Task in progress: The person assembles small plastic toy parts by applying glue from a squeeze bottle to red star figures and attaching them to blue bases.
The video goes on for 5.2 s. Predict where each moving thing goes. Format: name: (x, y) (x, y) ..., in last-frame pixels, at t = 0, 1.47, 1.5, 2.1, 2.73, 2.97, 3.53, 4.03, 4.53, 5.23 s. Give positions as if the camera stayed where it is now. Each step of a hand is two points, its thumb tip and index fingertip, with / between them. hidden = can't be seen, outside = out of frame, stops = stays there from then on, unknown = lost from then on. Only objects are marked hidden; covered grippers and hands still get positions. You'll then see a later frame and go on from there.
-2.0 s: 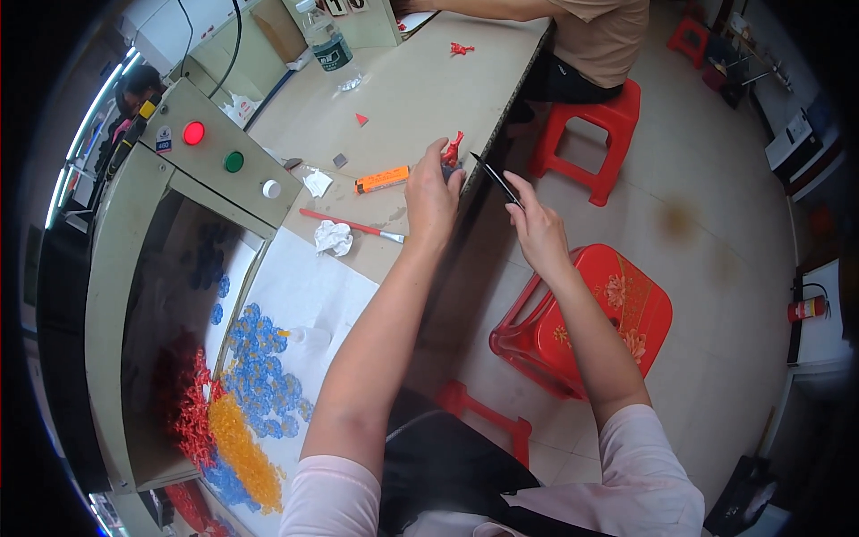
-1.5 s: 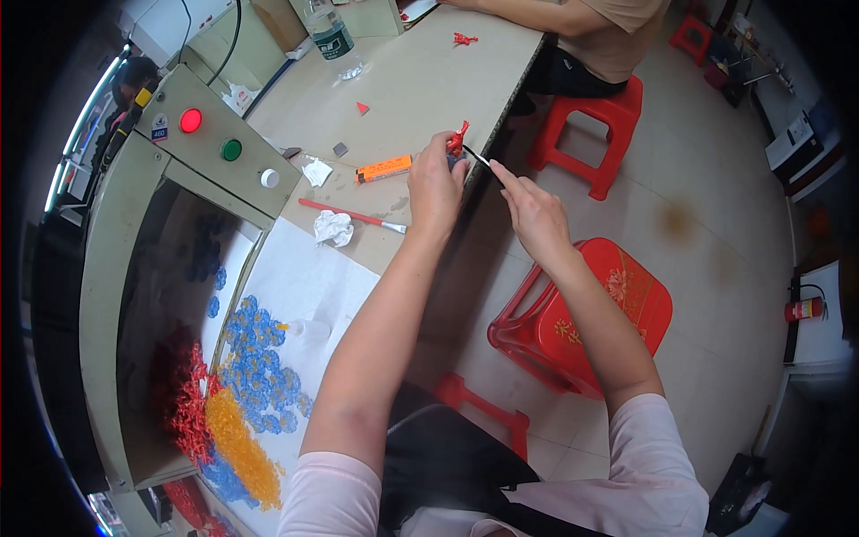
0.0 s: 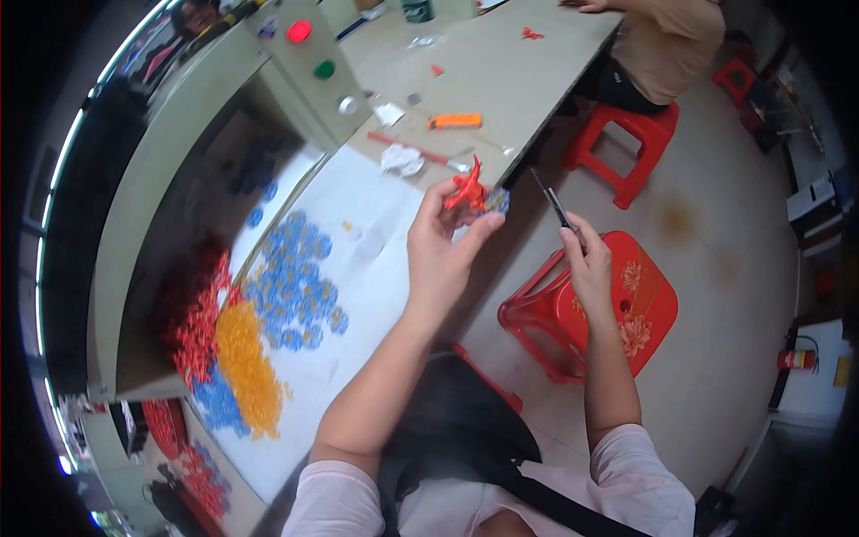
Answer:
silver utility knife: (554, 205) (430, 146) stops
left hand: (492, 216)/(468, 185) (231, 459)/(203, 457) (231, 459)/(202, 457) (228, 462)/(204, 455) outside unknown
right hand: (563, 229)/(563, 214) (440, 212)/(432, 193) (440, 215)/(432, 195) (442, 232)/(433, 212) (431, 298)/(421, 285) (521, 192)/(509, 170) (549, 150)/(542, 126) (541, 167)/(532, 145) (458, 327)/(452, 313) (443, 312)/(433, 301)

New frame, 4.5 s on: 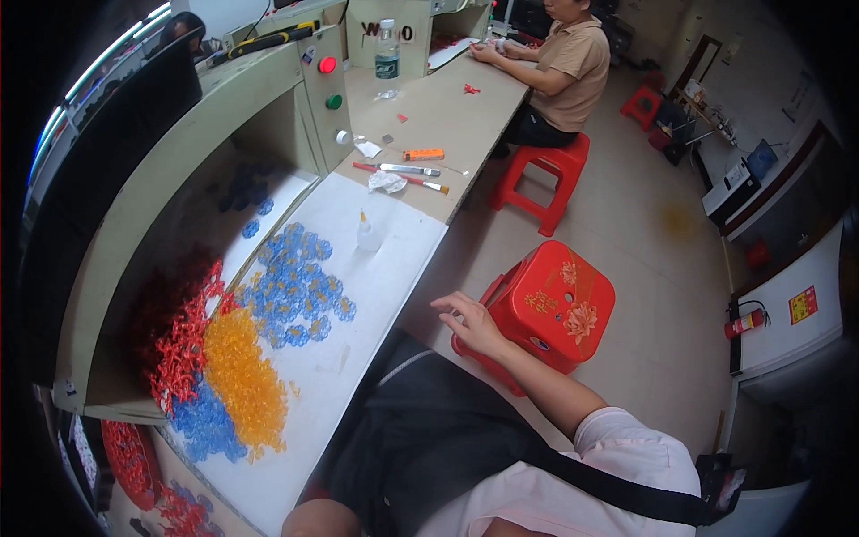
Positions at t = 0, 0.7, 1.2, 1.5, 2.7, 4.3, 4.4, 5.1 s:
red star figure: hidden hidden hidden (213, 259) (262, 354) hidden hidden (357, 402)
yellow-tipped glue squeeze bottle: (366, 235) (366, 235) (366, 235) (366, 235) (366, 235) (411, 413) stops
right hand: (445, 316)/(438, 305) (440, 289)/(430, 283) (442, 295)/(432, 291) (442, 299)/(431, 297) (388, 233)/(395, 196) (417, 444)/(413, 399) stops

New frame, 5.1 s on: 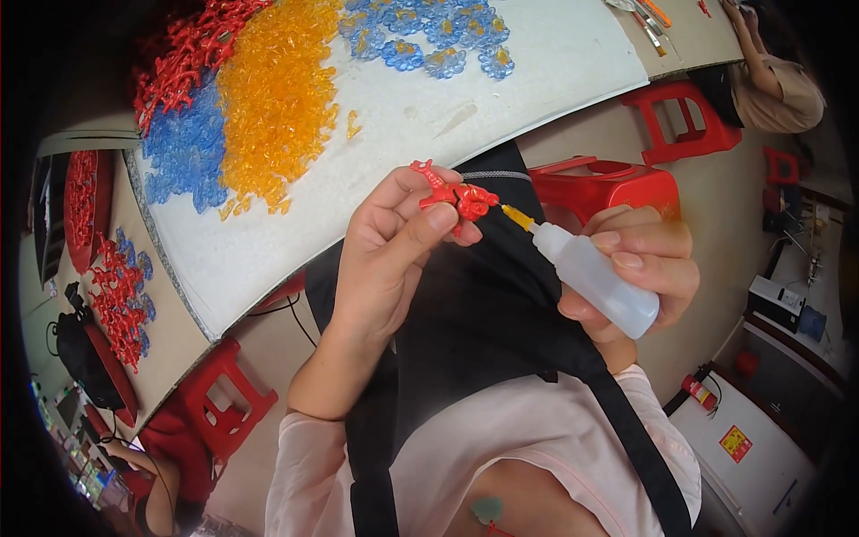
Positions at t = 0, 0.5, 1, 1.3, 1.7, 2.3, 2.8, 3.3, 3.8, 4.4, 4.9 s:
red star figure: (458, 199) (446, 187) (432, 180) (441, 180) (405, 174) (409, 166) (470, 183) (489, 202) (493, 203) (497, 202) (507, 201)
blue translucent base: hidden hidden hidden hidden hidden (546, 19) (569, 186) (546, 227) (544, 231) (546, 230) (551, 236)
yellow-tipped glue squeeze bottle: (595, 278) (614, 257) (625, 250) (595, 253) (590, 64) (573, 28) (636, 167) (630, 209) (628, 224) stops
left hand: (445, 208)/(452, 177) (425, 193)/(445, 170) (406, 184)/(432, 168) (418, 189)/(437, 167) (389, 183)/(400, 159) (394, 175)/(402, 152) (456, 190)/(460, 173) (479, 210)/(481, 186) (488, 211)/(484, 199) (491, 209)/(492, 193) (509, 206)/(510, 195)
right hand: (535, 312)/(614, 263) (560, 285)/(636, 238) (583, 277)/(652, 233) (543, 273)/(615, 236) (562, 71)/(565, 41) (551, 32)/(545, 6) (575, 193)/(579, 165) (564, 224)/(559, 208) (557, 224)/(555, 214) (551, 236)/(548, 210) (560, 236)/(549, 213)

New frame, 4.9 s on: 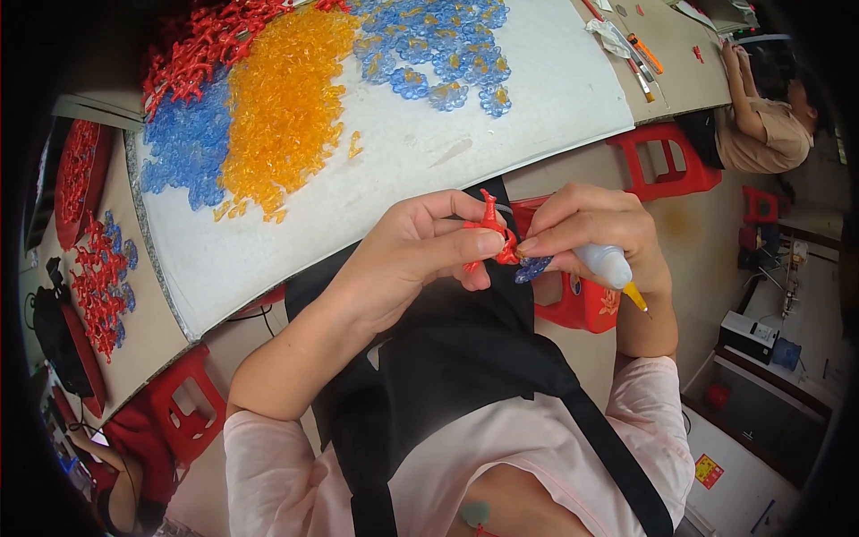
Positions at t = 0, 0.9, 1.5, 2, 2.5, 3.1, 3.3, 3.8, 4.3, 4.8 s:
red star figure: (494, 232) (493, 210) (490, 207) (501, 206) (500, 209) (499, 211) (498, 212) (494, 235) (490, 213) (488, 211)
blue translucent base: (532, 267) (528, 244) (521, 243) (528, 242) (527, 245) (528, 250) (526, 249) (524, 220) (522, 235) (513, 247)
yellow-tipped glue squeeze bottle: (605, 263) (590, 249) (585, 244) (594, 242) (593, 248) (593, 253) (591, 253) (583, 247) (582, 251) (576, 261)
left hand: (496, 237)/(496, 227) (507, 233)/(503, 206) (503, 231)/(497, 206) (514, 231)/(509, 205) (515, 234)/(511, 207) unknown
right hand: (539, 268)/(532, 246) (535, 250)/(524, 227) (528, 247)/(518, 226) (536, 244)/(527, 225) (537, 243)/(528, 224) (537, 249)/(526, 229) (535, 249)/(527, 231) (523, 241)/(549, 211) (527, 238)/(542, 210) (516, 251)/(521, 226)

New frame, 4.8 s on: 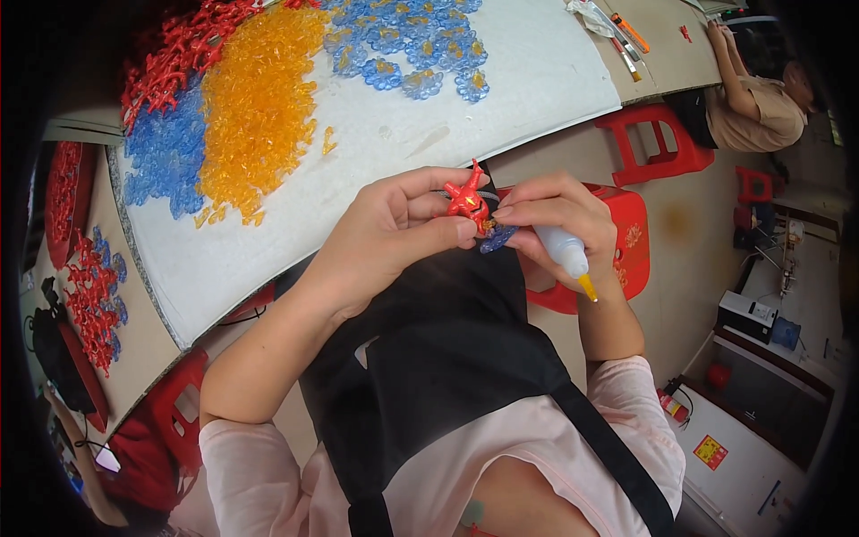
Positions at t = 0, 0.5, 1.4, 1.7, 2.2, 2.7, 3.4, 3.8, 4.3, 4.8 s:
red star figure: (467, 200) (461, 201) (470, 214) (478, 216) (483, 208) (489, 199) (476, 182) (466, 181) (460, 180) (214, 197)
blue translucent base: (495, 236) (489, 240) (494, 250) (501, 255) (505, 254) (514, 242) (492, 228) (481, 225) (473, 224) (239, 197)
yellow-tipped glue squeeze bottle: (562, 248) (556, 245) (562, 255) (573, 264) (578, 264) (584, 251) (562, 247) (544, 257) (541, 248) (540, 218)
left hand: (473, 225)/(478, 178) (472, 227)/(474, 184) (480, 237)/(482, 193) (486, 245)/(489, 194) unknown
right hand: (500, 240)/(502, 214) (495, 243)/(493, 221) (504, 252)/(498, 234) (511, 257)/(505, 238) (513, 254)/(507, 236) (516, 238)/(517, 221) (496, 230)/(504, 210) (489, 227)/(490, 209) (485, 229)/(484, 207) (471, 210)/(472, 186)

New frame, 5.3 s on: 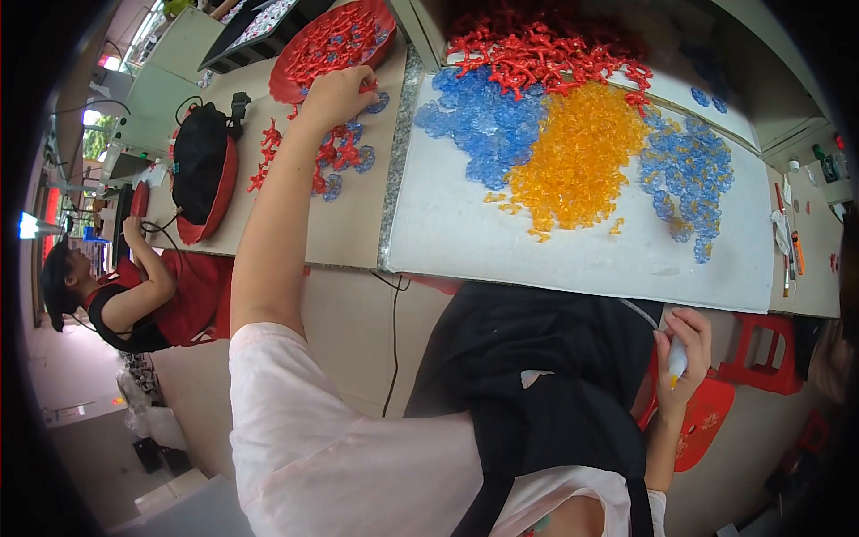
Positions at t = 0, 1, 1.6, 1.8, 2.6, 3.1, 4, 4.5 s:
yellow-tipped glue squeeze bottle: (676, 358) (709, 327) (754, 324) (800, 286) (799, 182) stops
yellow-tipped glue squeeze bottle: hidden hidden hidden hidden hidden hidden (761, 82) (821, 184)
left hand: (371, 96)/(370, 81) (557, 78)/(558, 64) (619, 202)/(637, 182) (623, 282)/(648, 267) (587, 270)/(597, 252) (566, 276)/(582, 255) (582, 268)/(594, 243) (613, 275)/(630, 253)
right hand: (664, 332)/(671, 317) (694, 333)/(700, 300) (731, 321)/(744, 295) (780, 276)/(788, 259) (783, 178)/(789, 163) (772, 96)/(765, 75) (761, 95)/(751, 77) (821, 193)/(819, 175)

